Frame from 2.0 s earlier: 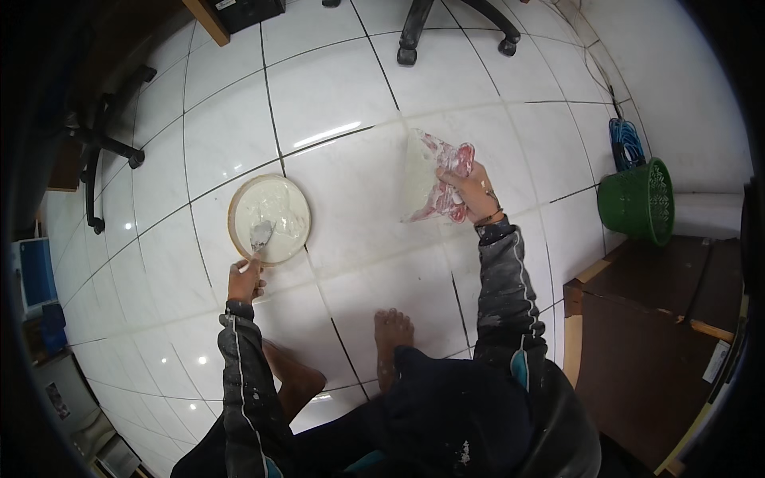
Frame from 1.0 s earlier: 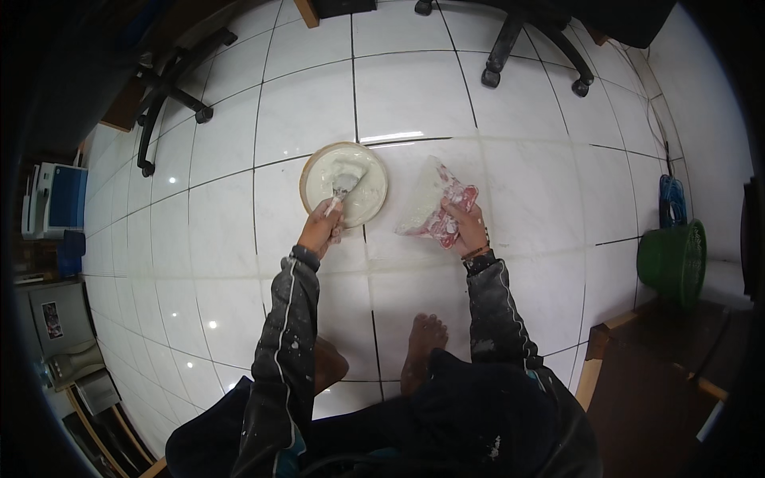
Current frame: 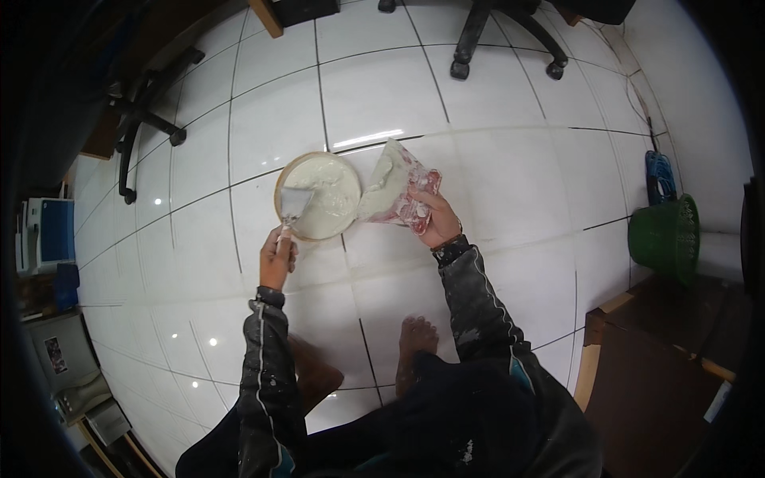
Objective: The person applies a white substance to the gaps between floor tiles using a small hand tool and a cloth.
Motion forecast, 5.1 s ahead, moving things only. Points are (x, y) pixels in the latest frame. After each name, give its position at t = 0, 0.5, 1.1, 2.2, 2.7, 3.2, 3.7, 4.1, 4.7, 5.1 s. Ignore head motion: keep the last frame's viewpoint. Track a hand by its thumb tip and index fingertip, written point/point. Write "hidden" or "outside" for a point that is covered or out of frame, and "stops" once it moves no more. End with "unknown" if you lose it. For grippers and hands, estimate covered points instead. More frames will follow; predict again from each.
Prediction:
small putty knife with wooden handle: (289, 220) (294, 228) (359, 185) (391, 162) (385, 159) (416, 177) (404, 182) (378, 179) (403, 179) (377, 135)
wide scraper with red handle: (400, 189) (453, 158) (437, 146) (431, 155) (450, 175) (438, 183) (441, 182) (442, 184) (432, 179) (431, 195)
left hand: (287, 232)/(292, 227) (279, 238)/(283, 243) (348, 200)/(355, 196) (367, 184)/(375, 173) (370, 192)/(370, 174) (380, 209)/(398, 182) (377, 216)/(388, 186) (350, 217)/(360, 191) (372, 204)/(383, 187) (339, 167)/(355, 146)
right hand: (413, 190)/(403, 174) (465, 160)/(463, 143) (442, 159)/(440, 150) (453, 182)/(435, 154) (457, 182)/(455, 168) (449, 187)/(444, 177) (452, 195)/(451, 182) (453, 189)/(451, 176) (439, 190)/(435, 182) (440, 201)/(437, 190)

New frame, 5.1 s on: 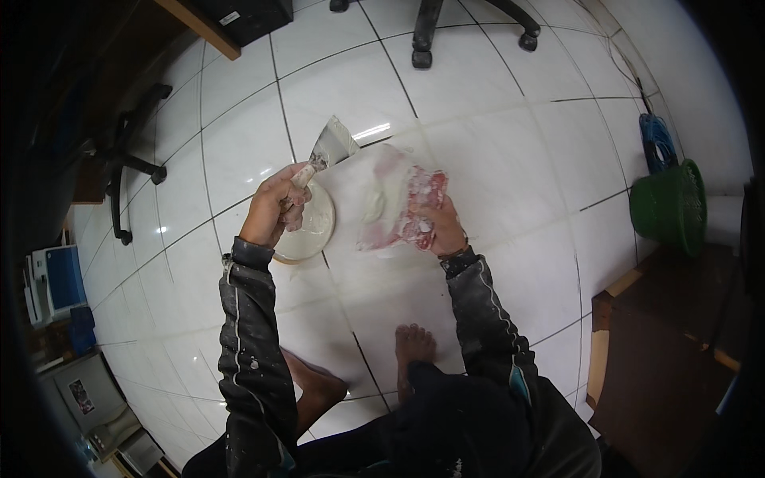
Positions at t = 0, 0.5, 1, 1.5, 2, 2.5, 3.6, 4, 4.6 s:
round tan bowl of white grout: (299, 222) (299, 222) (299, 222) (299, 222) (299, 222) (299, 222) (283, 227) (210, 304) (213, 351)
small putty knife with wooden handle: (319, 160) (273, 224) (260, 250) (260, 250) (260, 250) (260, 250) (260, 250) (196, 331) (201, 370)
wide scraper with red handle: (404, 201) (412, 181) (413, 185) (413, 192) (472, 179) (482, 167) (378, 122) (385, 114) (267, 179)
left hand: (296, 194)/(313, 166) (262, 225)/(271, 236) (313, 228)/(305, 217) (355, 212)/(350, 207) (378, 307)/(381, 302) (396, 301)/(396, 295) (257, 250)/(269, 246) (201, 332)/(207, 323) (200, 375)/(208, 374)
right hand: (414, 207)/(410, 194) (428, 189)/(423, 171) (428, 192)/(426, 177) (418, 215)/(418, 196) (487, 185)/(488, 176) (491, 174)/(493, 161) (407, 135)/(383, 113) (395, 125)/(383, 110) (277, 198)/(275, 188)

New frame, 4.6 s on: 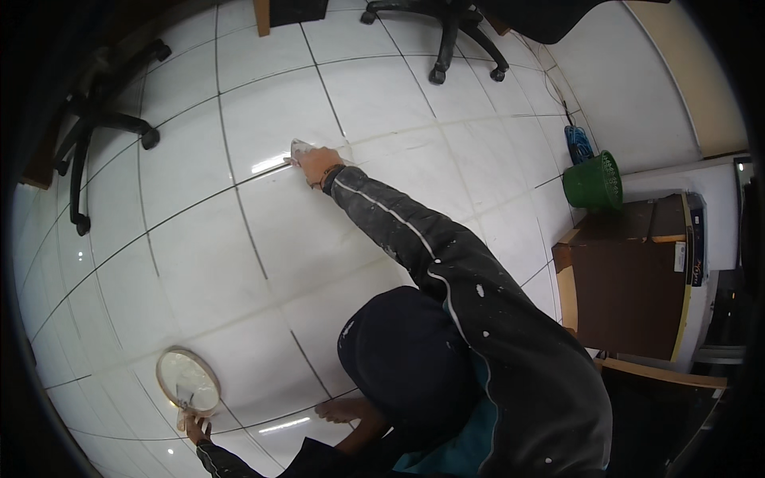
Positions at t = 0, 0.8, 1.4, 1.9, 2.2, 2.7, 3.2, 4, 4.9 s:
wide scraper with red handle: (300, 153) (383, 150) (391, 130) (195, 181) (158, 200) (340, 147) (205, 186) (247, 188) (156, 225)
left hand: (179, 413)/(186, 412) (213, 418)/(208, 415) outside/(217, 470) (235, 460)/(229, 452) (245, 470)/(239, 464) (233, 465)/(228, 458) (250, 465)/(246, 458) (237, 464)/(234, 458) (235, 456)/(237, 450)
right hand: (311, 172)/(307, 164) (396, 163)/(375, 149) (395, 144)/(385, 119) (184, 188)/(190, 191) (158, 211)/(157, 198) (361, 164)/(338, 139) (194, 197)/(193, 190) (265, 203)/(238, 182) (137, 258)/(141, 228)

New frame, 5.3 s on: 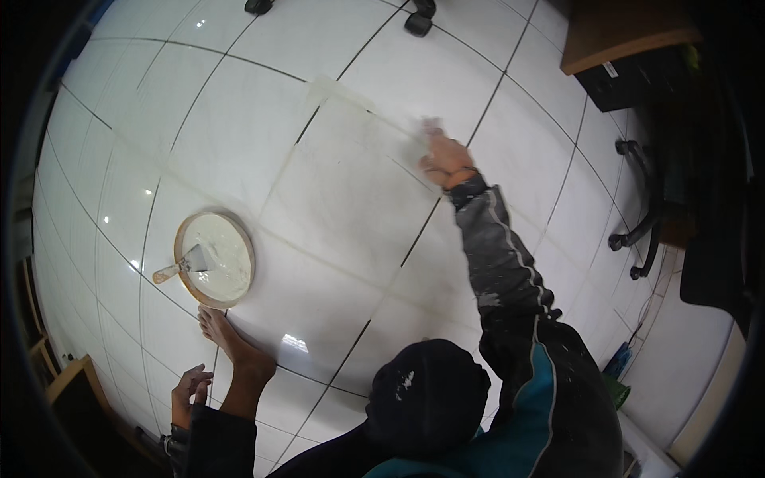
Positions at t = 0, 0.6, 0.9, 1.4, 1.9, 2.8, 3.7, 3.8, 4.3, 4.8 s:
wide scraper with red handle: (432, 134) (202, 81) (295, 78) (361, 76) (222, 48) (242, 64) (188, 62) (205, 50) (272, 41) (191, 41)
left hand: (206, 379)/(203, 367) (106, 241)/(109, 233) (140, 190)/(140, 190) (141, 182)/(136, 184) stops
right hand: (418, 154)/(417, 122) (204, 95)/(216, 87) (274, 95)/(281, 74) (345, 87)/(360, 68) (209, 65)/(212, 42) (231, 91)/(230, 65) (185, 72)/(190, 57) (193, 69)/(194, 47) (257, 57)/(268, 37) (178, 56)/(182, 39)

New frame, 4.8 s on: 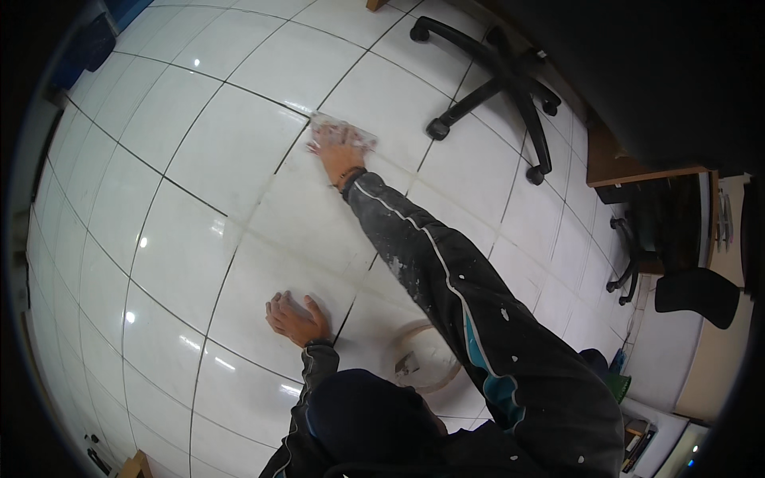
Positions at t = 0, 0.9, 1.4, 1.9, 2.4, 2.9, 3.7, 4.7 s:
wide scraper with red handle: (341, 134) (285, 144) (339, 188) (310, 108) (319, 144) (305, 110) (391, 181) (308, 139)
right hand: (322, 146)/(325, 125) (288, 164)/(291, 143) (362, 203)/(347, 178) (304, 121)/(314, 108) (307, 160)/(309, 140) (329, 111)/(305, 102) (414, 182)/(385, 180) (339, 135)/(311, 134)

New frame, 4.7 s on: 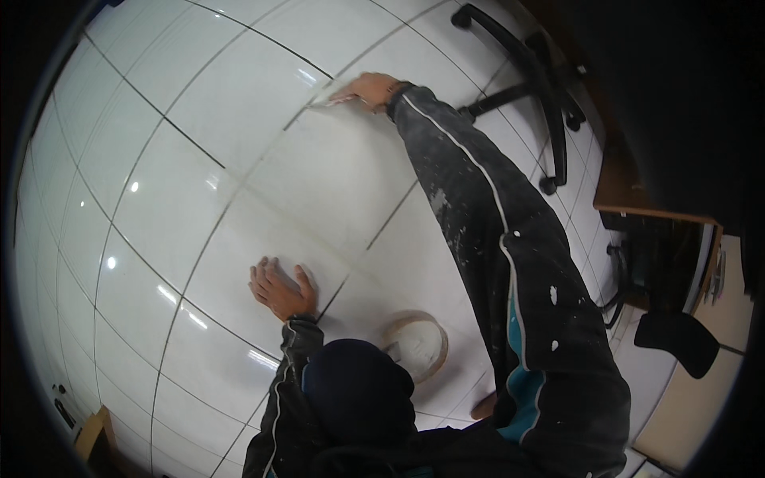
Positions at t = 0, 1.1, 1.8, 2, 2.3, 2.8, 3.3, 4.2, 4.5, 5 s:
wide scraper with red handle: (336, 98) (332, 54) (307, 234) (376, 256) (449, 276) (458, 319) (470, 208) (547, 302) (525, 252) (546, 299)
left hand: (297, 268)/(274, 259) (292, 269)/(274, 258) (282, 275)/(273, 261) (278, 274)/(271, 261) (277, 264)/(268, 253) (276, 363)/(261, 340) (361, 455)/(347, 445) (435, 402)/(409, 396) (436, 415)/(417, 395) (428, 396)/(396, 391)
right hand: (370, 100)/(340, 93) (339, 74)/(338, 56) (317, 233)/(307, 239) (388, 265)/(382, 269) (455, 287)/(446, 286) (468, 316)/(460, 315) (490, 208)/(476, 201) (557, 302)/(550, 298) (540, 258)/(531, 249) (555, 302)/(546, 300)

